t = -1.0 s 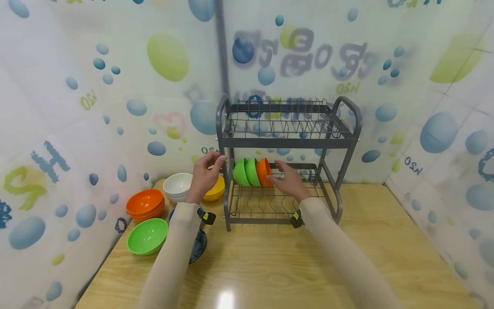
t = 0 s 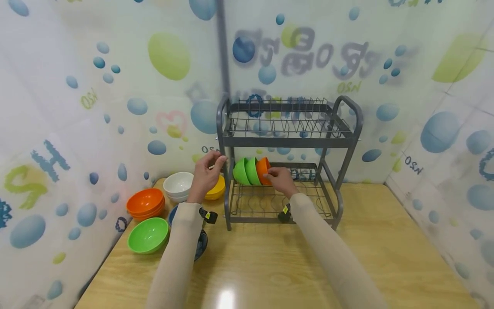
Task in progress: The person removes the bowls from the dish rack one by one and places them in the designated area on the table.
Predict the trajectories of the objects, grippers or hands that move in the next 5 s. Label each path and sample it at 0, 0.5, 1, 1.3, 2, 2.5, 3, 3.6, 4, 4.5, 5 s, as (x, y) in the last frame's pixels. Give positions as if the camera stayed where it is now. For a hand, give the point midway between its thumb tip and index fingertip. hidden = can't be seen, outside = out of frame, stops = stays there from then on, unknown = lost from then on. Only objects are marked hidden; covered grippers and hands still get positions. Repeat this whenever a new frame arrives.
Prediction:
orange plastic bowl: (263, 172) (265, 170) (268, 166) (270, 165) (277, 169) (279, 177) (277, 183) (274, 195) (271, 201) (269, 202) (254, 197)
left hand: (222, 158) (222, 158) (221, 159) (221, 158) (221, 159) (220, 159) (232, 185) (256, 208) (257, 220) (256, 222) (242, 219)
right hand: (260, 174) (265, 169) (270, 165) (272, 166) (280, 174) (285, 183) (287, 189) (287, 204) (285, 208) (282, 210) (297, 188)

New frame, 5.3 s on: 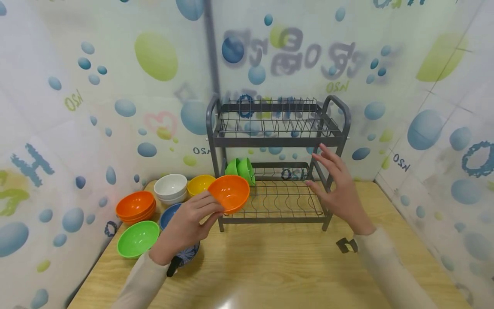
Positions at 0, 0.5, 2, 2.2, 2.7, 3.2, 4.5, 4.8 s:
orange plastic bowl: (229, 193) (201, 186) (139, 191) (139, 195) (139, 200) (133, 202) stops
left hand: (220, 214) (196, 203) (135, 202) (134, 206) (137, 212) (140, 211) (177, 174) (186, 168)
right hand: (307, 169) (334, 150) (331, 154) stops

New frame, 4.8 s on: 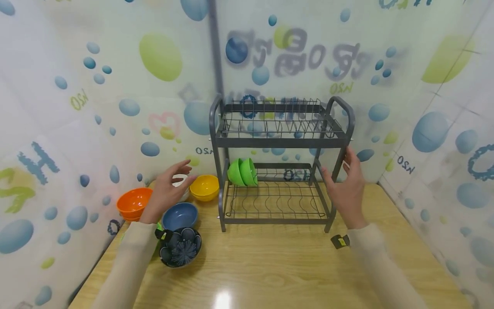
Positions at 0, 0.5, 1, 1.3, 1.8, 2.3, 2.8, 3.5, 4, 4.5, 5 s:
green plastic bowl: (248, 172) (248, 172) (248, 172) (248, 172) (248, 172) (246, 171) (247, 171) (251, 167) (258, 163) (264, 163) (271, 167)
left hand: (189, 168) (204, 156) (213, 153) stops
right hand: (331, 157) (300, 166) (269, 170) (256, 166) (247, 170) (244, 174) (247, 172) (254, 167) (260, 166) (269, 166) (277, 171)

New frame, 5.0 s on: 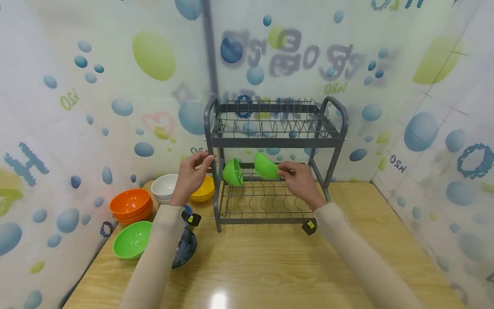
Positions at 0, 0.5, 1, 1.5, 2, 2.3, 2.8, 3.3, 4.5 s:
green plastic bowl: (266, 167) (272, 171) (272, 181) (267, 194) (264, 200) (260, 197) (238, 192) (207, 193) (138, 229)
left hand: (210, 157) (207, 158) (231, 185) (261, 213) (257, 219) (253, 218) (233, 213) (203, 212) (139, 244)
right hand: (272, 171) (281, 176) (284, 188) (278, 204) (274, 209) (272, 205) (301, 175) (333, 157) (330, 157)

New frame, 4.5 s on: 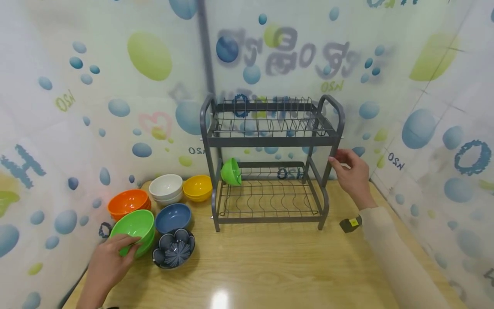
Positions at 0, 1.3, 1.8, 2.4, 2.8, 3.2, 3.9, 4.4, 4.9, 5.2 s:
left hand: (136, 244) (141, 248) (150, 228) (172, 200) (186, 185) (194, 170) (205, 152) stops
right hand: (327, 155) (327, 156) (327, 156) (328, 156) (330, 153) (302, 160) (262, 166) (241, 168) (232, 173) (227, 177)

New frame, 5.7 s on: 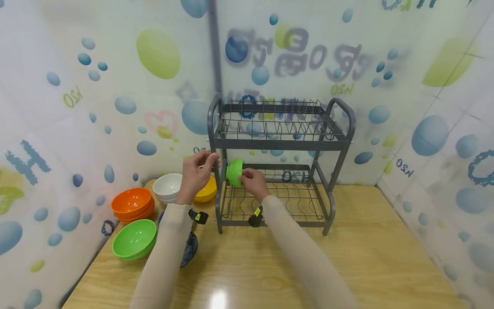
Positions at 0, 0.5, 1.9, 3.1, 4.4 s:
green plastic bowl: (235, 173) (238, 169) (264, 176) (270, 204) (239, 205)
left hand: (213, 157) (213, 157) (212, 155) (256, 221) (229, 222)
right hand: (235, 175) (240, 171) (267, 183) (274, 216) (296, 185)

